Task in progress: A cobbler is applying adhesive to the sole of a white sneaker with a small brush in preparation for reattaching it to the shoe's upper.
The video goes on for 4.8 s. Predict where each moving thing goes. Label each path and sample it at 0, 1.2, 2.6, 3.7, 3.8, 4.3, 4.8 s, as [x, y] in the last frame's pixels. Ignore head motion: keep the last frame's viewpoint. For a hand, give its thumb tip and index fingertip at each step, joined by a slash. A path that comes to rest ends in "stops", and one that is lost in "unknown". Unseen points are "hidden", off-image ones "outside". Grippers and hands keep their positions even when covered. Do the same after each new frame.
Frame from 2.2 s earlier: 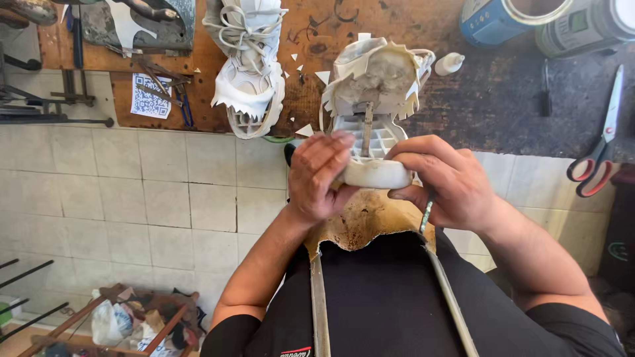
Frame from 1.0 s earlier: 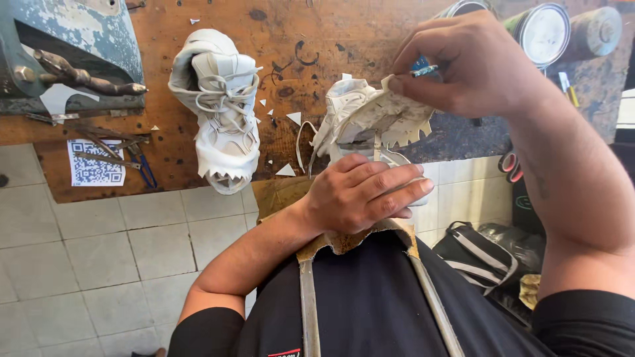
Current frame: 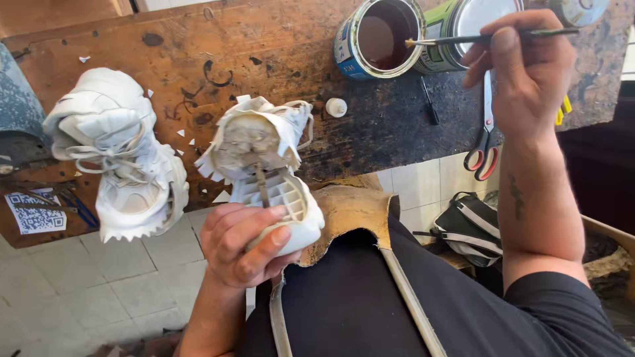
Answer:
white sneaker with peeled-open sole: [264, 174] [278, 164] [231, 176] [249, 170] [250, 169] [257, 168] [257, 167]
small dark-handled glue brush: [491, 38] [432, 23] [422, 187] [253, 174] [254, 178] [249, 184] [241, 188]
left hand: [297, 251]/[282, 233] [325, 250]/[323, 233] [294, 239]/[293, 233] [296, 238]/[300, 233] [297, 238]/[301, 233] [307, 241]/[311, 233] [307, 242]/[313, 234]
right hand: [505, 29]/[489, 34] [440, 4]/[427, 25] [439, 224]/[449, 197] [232, 170]/[261, 155] [237, 169]/[258, 163] [232, 178]/[256, 172] [235, 184]/[243, 185]

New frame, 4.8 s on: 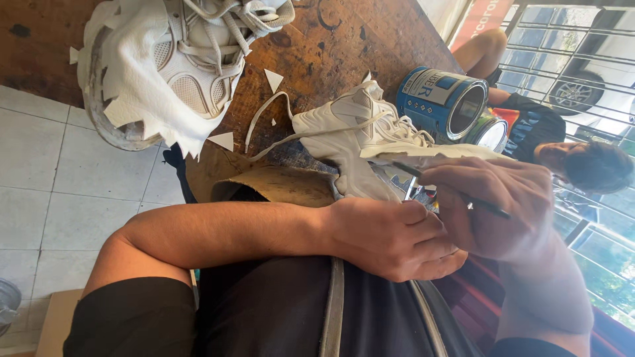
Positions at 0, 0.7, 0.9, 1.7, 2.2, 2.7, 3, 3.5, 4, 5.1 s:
white sneaker with peeled-open sole: [379, 154] [373, 152] [372, 152] [374, 151] [377, 152] [379, 153] [379, 152] [382, 152] [403, 160] [445, 167]
small dark-handled glue brush: [446, 186] [424, 182] [428, 183] [417, 181] [422, 186] [425, 186] [433, 191] [447, 193] [508, 223] [489, 130]
right hand: [449, 180]/[436, 181] [418, 174]/[413, 178] [419, 174]/[419, 180] [419, 176]/[410, 176] [422, 186]/[415, 178] [430, 183]/[417, 180] [429, 190]/[422, 181] [445, 188]/[435, 182] [536, 238]/[517, 227] [499, 125]/[486, 125]

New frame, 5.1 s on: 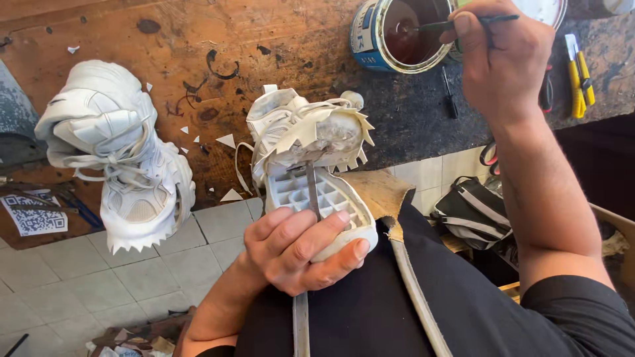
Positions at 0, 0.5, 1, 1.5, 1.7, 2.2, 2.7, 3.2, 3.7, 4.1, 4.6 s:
white sneaker with peeled-open sole: [310, 164] [299, 162] [284, 172] [267, 178] [268, 178] [265, 180] [267, 179] [265, 180] [270, 177] stops
small dark-handled glue brush: [458, 24] [480, 108] [497, 179] [386, 180] [313, 204] [338, 214] [331, 209] [362, 214] [360, 218] [346, 218] [335, 208]
left hand: [358, 250]/[364, 247] [367, 237]/[365, 238] [352, 250]/[354, 244] [334, 255]/[341, 252] [329, 262]/[344, 252] [327, 266]/[339, 255] [333, 263]/[341, 256] [327, 262]/[338, 256] [331, 267]/[345, 252] [337, 266]/[351, 250] [340, 263]/[349, 255]

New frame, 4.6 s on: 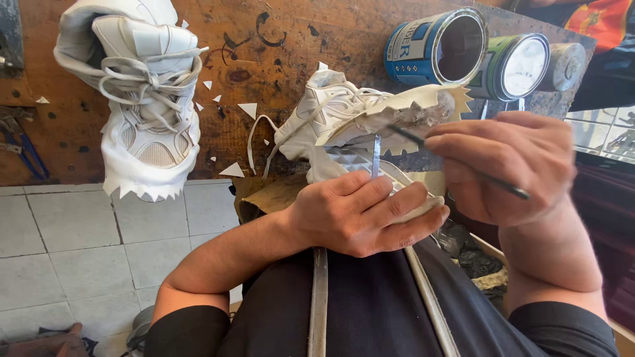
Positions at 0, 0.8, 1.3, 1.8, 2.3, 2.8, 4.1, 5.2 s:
white sneaker with peeled-open sole: [369, 134] [390, 125] [386, 136] [388, 131] [379, 130] [374, 131] [373, 133] [365, 134]
small dark-handled glue brush: [454, 161] [519, 96] [497, 61] [505, 83] [504, 174] [482, 136] [510, 122] [494, 151]
left hand: [424, 222]/[445, 210] [419, 210]/[427, 182] [405, 221]/[413, 201] [423, 219]/[429, 198] [422, 218]/[426, 196] [426, 205]/[429, 201] [420, 219]/[426, 203] [425, 211]/[432, 204]
right hand: [459, 155]/[439, 146] [565, 110]/[540, 103] [506, 51]/[487, 70] [523, 76]/[523, 68] [535, 178]/[545, 180] [490, 128]/[459, 123] [522, 106]/[489, 98] [500, 154]/[472, 137]

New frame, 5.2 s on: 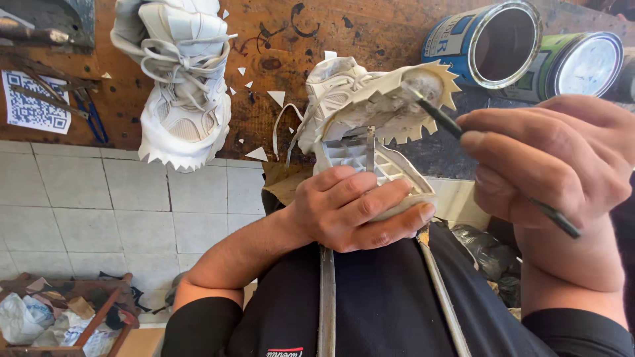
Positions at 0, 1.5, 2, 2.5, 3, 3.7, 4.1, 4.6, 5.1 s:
white sneaker with peeled-open sole: [369, 131] [383, 137] [382, 140] [383, 141] [371, 137] stops
small dark-handled glue brush: [486, 159] [579, 84] [551, 64] [540, 128] [524, 220] [492, 190] [501, 200] [518, 193] [535, 188]
left hand: [425, 217]/[427, 209] [403, 231]/[399, 221] [403, 237]/[401, 225] [413, 236]/[413, 222] [414, 239]/[417, 227] [415, 241]/[418, 229] [416, 239]/[419, 229] [415, 236]/[417, 228] [415, 237]/[415, 225]
right hand: [489, 162]/[467, 142] [592, 76]/[576, 79] [558, 53]/[548, 60] [614, 96]/[600, 87] [550, 253]/[521, 217] [505, 209]/[488, 169] [503, 212]/[492, 175] [515, 191]/[500, 166] [541, 173]/[524, 158]

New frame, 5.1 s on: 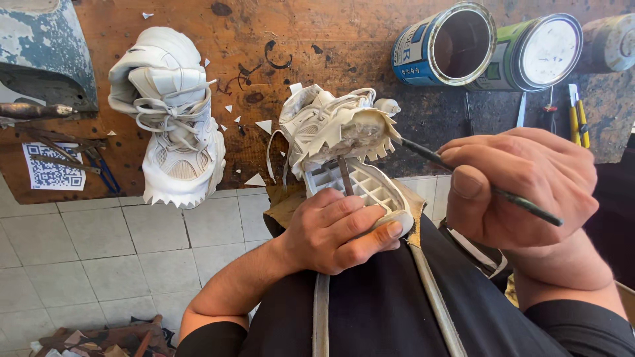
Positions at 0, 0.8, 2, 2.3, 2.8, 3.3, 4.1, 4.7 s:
small dark-handled glue brush: [474, 180] [467, 194] [432, 180] [428, 183] [538, 125] [520, 55] [526, 63] [498, 231]
left hand: [398, 240]/[391, 229] [399, 242]/[393, 229] [401, 239]/[397, 227] [402, 239]/[398, 227] [396, 232]/[385, 219] [379, 240]/[378, 211] [403, 230]/[416, 208] [411, 224]/[424, 205]
right hand: [472, 168]/[464, 155] [459, 193]/[450, 166] [438, 190]/[418, 160] [428, 196]/[417, 163] [622, 150]/[588, 141] [532, 44]/[514, 55] [593, 46]/[569, 49] [521, 298]/[507, 269]

